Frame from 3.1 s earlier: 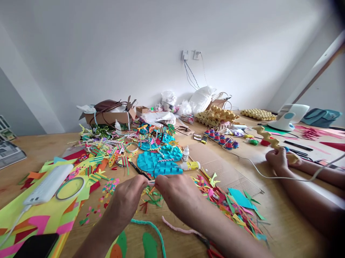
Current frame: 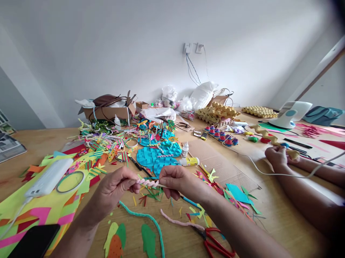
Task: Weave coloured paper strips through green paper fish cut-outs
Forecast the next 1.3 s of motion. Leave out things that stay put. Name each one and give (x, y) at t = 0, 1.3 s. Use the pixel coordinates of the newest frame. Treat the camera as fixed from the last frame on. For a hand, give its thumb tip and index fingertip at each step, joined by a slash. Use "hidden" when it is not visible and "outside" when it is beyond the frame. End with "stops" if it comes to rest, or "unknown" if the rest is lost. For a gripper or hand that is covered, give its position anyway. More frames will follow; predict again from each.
left hand: (135, 179)/(138, 184) (148, 187)/(148, 195)
right hand: (157, 183)/(163, 187) (156, 186)/(156, 193)

